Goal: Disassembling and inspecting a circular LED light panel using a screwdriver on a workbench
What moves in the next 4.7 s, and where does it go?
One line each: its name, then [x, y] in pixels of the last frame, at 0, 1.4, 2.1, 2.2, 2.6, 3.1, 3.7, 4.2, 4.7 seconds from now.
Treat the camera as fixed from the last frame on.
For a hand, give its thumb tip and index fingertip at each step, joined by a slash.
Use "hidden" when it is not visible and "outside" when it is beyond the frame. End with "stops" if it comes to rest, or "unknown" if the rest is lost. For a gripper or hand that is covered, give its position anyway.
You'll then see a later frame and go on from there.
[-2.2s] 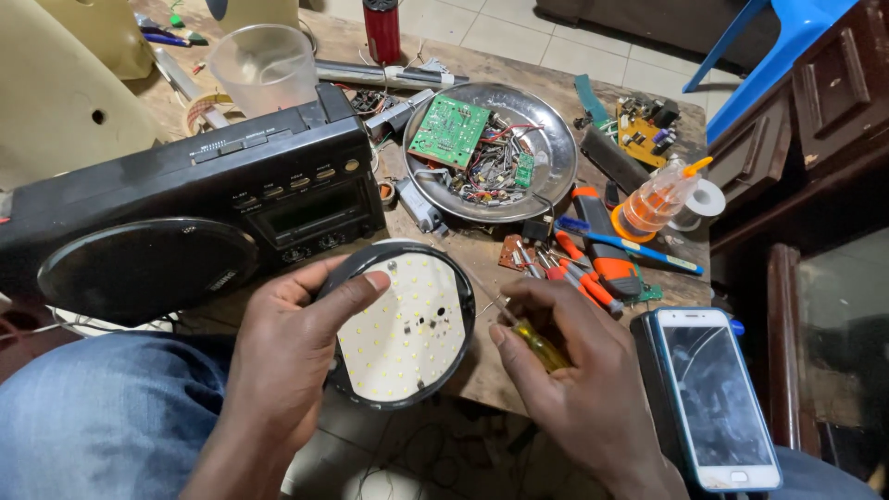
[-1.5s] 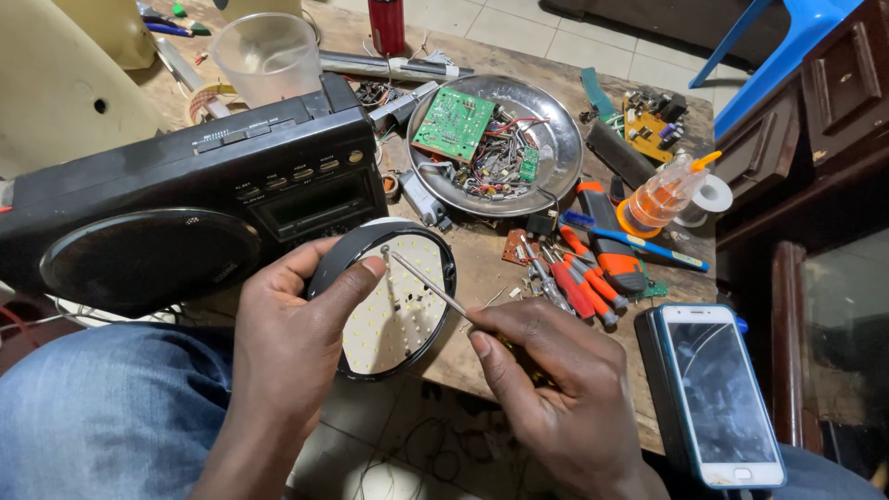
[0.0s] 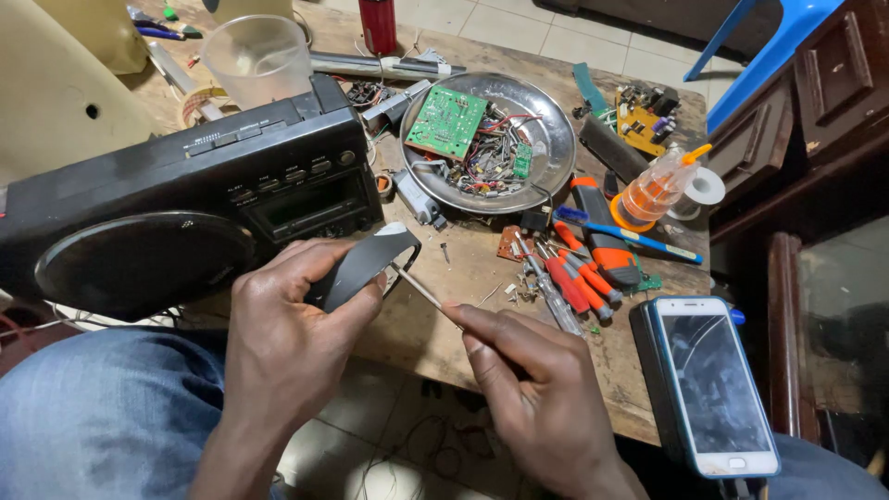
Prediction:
round LED light panel with black rim: [364, 275] [392, 277] [418, 322] [418, 323] [424, 335] [421, 347] [427, 352] [431, 353] [416, 322]
screwdriver with yellow handle: [458, 319] [522, 302] [572, 287] [572, 287] [571, 289] [560, 292] stops
left hand: [376, 282]/[384, 257] [341, 249]/[344, 220] [367, 260]/[382, 275] [371, 261]/[380, 281] [388, 272]/[378, 297] [407, 287]/[394, 285] [432, 313]/[417, 288] [446, 341]/[421, 280] [423, 301]/[397, 262]
right hand: [467, 338]/[444, 307] [475, 315]/[495, 328] [510, 304]/[551, 314] [512, 301]/[552, 314] [510, 301]/[554, 316] [501, 304]/[544, 319] [504, 302]/[543, 320] [507, 299]/[546, 322] [502, 305]/[545, 319]

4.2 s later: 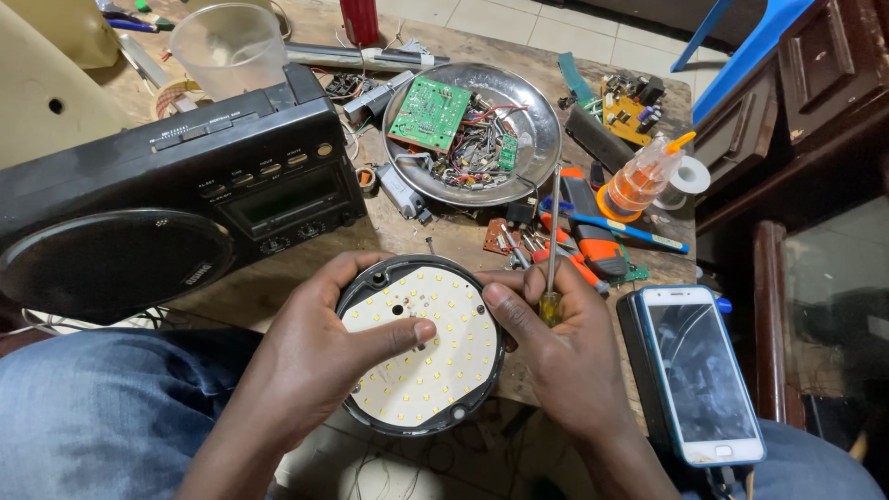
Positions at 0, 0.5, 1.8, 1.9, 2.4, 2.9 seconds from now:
round LED light panel with black rim: [418, 344] [402, 314] [359, 298] [360, 293] [357, 282] [356, 274]
screwdriver with yellow handle: [550, 281] [546, 281] [489, 315] [478, 315] stops
left hand: [432, 332]/[408, 272] [409, 292]/[382, 254] [362, 254]/[348, 259] [368, 254]/[355, 252] [376, 262]/[362, 254] [373, 262]/[361, 253]
right hand: [494, 289]/[533, 311] [490, 296]/[532, 309] [468, 329]/[476, 293] [459, 326]/[461, 299] [469, 321]/[454, 302] [482, 319]/[457, 310]

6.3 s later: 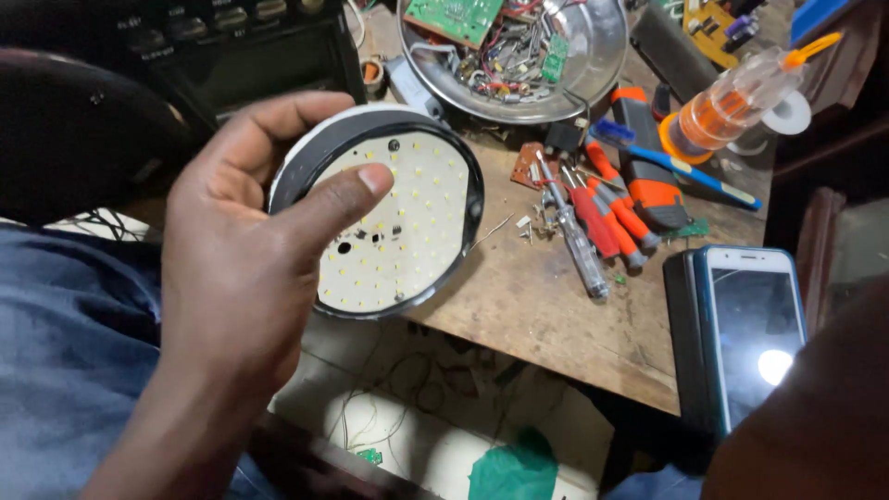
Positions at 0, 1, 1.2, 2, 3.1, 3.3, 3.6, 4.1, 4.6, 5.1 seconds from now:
round LED light panel with black rim: [378, 212] [375, 222] [372, 221] [374, 203] [352, 205] stops
screwdriver with yellow handle: hidden [537, 279] [534, 280] [534, 273] [526, 263] [540, 261] [530, 269] [523, 266] [522, 262] [530, 262]
left hand: [389, 177]/[347, 114] [390, 196]/[375, 129] [388, 197]/[376, 129] [393, 202]/[389, 131] [368, 191]/[357, 122] [370, 193]/[364, 126] [371, 192]/[359, 124] [372, 194]/[362, 127] [366, 184]/[358, 119] [364, 184]/[356, 121]
right hand: outside [524, 301]/[514, 254] [522, 298]/[512, 253] [541, 290]/[499, 259] [532, 285]/[522, 274] [531, 281]/[550, 237] [507, 287]/[533, 252] [506, 286]/[529, 265] [513, 277]/[522, 263] [520, 275]/[535, 215]

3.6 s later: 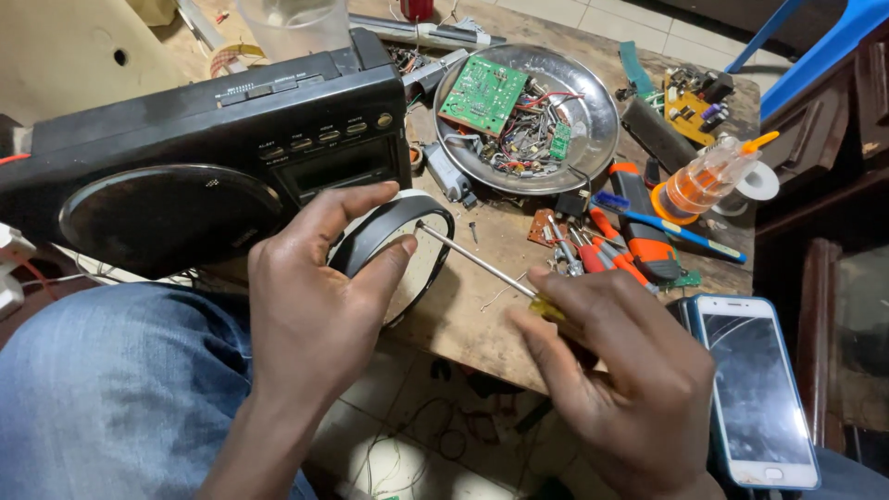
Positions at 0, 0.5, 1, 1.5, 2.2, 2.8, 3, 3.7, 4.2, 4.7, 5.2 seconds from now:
round LED light panel with black rim: [392, 257] [393, 256] [392, 255] [391, 256] [392, 260] [394, 257] [417, 266] [472, 307] [422, 262] [379, 250] [382, 249]
screwdriver with yellow handle: [532, 296] [526, 293] [525, 290] [532, 290] [527, 297] [580, 295] [607, 273] [638, 270] [599, 274] [535, 325] [525, 328]
left hand: [405, 243]/[395, 193] [406, 244]/[397, 195] [401, 237]/[394, 189] [399, 236]/[393, 191] [404, 231]/[391, 195] [404, 224]/[388, 187] [397, 220]/[379, 181] [467, 266]/[463, 238] [406, 223]/[395, 197] [369, 211]/[350, 197] [375, 212]/[362, 198]
right hand: [514, 311]/[533, 283] [514, 310]/[530, 292] [519, 303]/[526, 292] [524, 301]/[533, 254] [511, 307]/[532, 287] [566, 280]/[553, 292] [562, 275]/[592, 306] [536, 303]/[601, 303] [560, 289]/[594, 306] [528, 333]/[526, 319] [517, 331]/[515, 340]

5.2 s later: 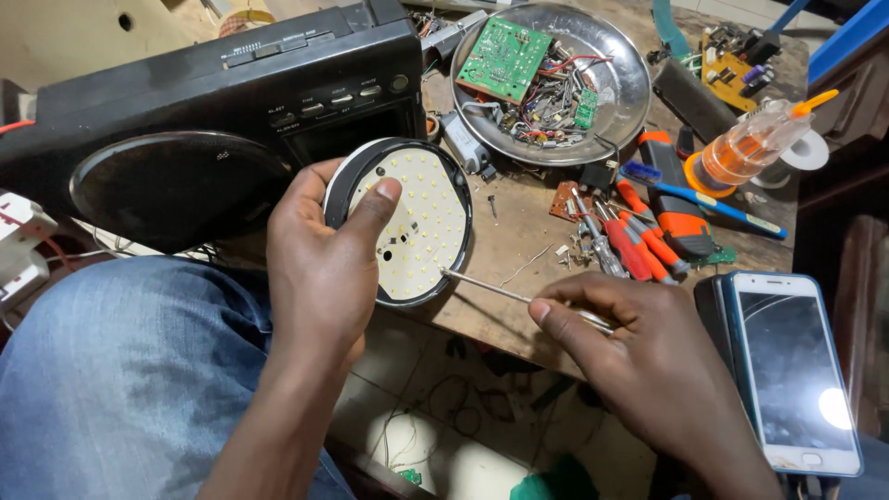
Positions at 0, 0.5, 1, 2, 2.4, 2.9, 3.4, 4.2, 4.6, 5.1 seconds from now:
round LED light panel with black rim: [399, 222] [402, 223] [403, 224] [406, 223] [408, 221] [408, 218] [455, 246] [482, 264] [483, 270] [459, 255]
screwdriver with yellow handle: [547, 306] [536, 309] [539, 312] [537, 310] [537, 311] [550, 308] [621, 249] [606, 246] [588, 253] [584, 264]
left hand: [391, 184]/[377, 169] [394, 183]/[383, 168] [396, 185]/[385, 168] [402, 184]/[391, 169] [404, 183]/[392, 166] [409, 185]/[397, 164] [453, 211]/[440, 185] [505, 247]/[477, 214] [493, 237]/[478, 226] [456, 217]/[448, 191]
right hand: [539, 308]/[537, 317] [531, 323]/[523, 304] [534, 323]/[516, 300] [528, 320]/[521, 307] [527, 319]/[526, 317] [534, 319]/[537, 315] [587, 255]/[587, 269] [573, 253]/[562, 244] [559, 259]/[553, 250] [557, 271]/[562, 241]

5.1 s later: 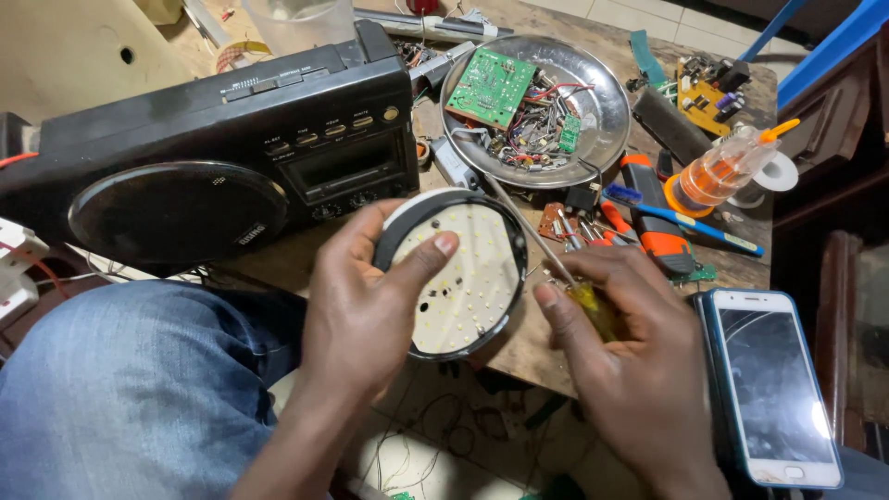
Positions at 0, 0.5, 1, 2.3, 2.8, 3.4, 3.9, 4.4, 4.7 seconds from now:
round LED light panel with black rim: [451, 274] [417, 241] [423, 232] [430, 229] [430, 233] [433, 237] [449, 252] [446, 248] [443, 261]
screwdriver with yellow handle: [571, 282] [559, 300] [548, 303] [510, 313] [505, 299] [497, 333] [504, 328] [528, 314] [578, 310]
left hand: [448, 237]/[441, 213] [425, 222]/[407, 204] [422, 232]/[416, 210] [417, 255]/[420, 223] [417, 262]/[425, 224] [425, 265]/[427, 227] [440, 283]/[442, 244] [462, 233]/[439, 206] [422, 221]/[408, 202]
right hand: [546, 290]/[550, 261] [549, 300]/[560, 293] [537, 306]/[544, 289] [514, 321]/[514, 339] [503, 313]/[501, 288] [480, 338]/[475, 306] [495, 326]/[491, 325] [508, 323]/[501, 318] [533, 298]/[557, 266]

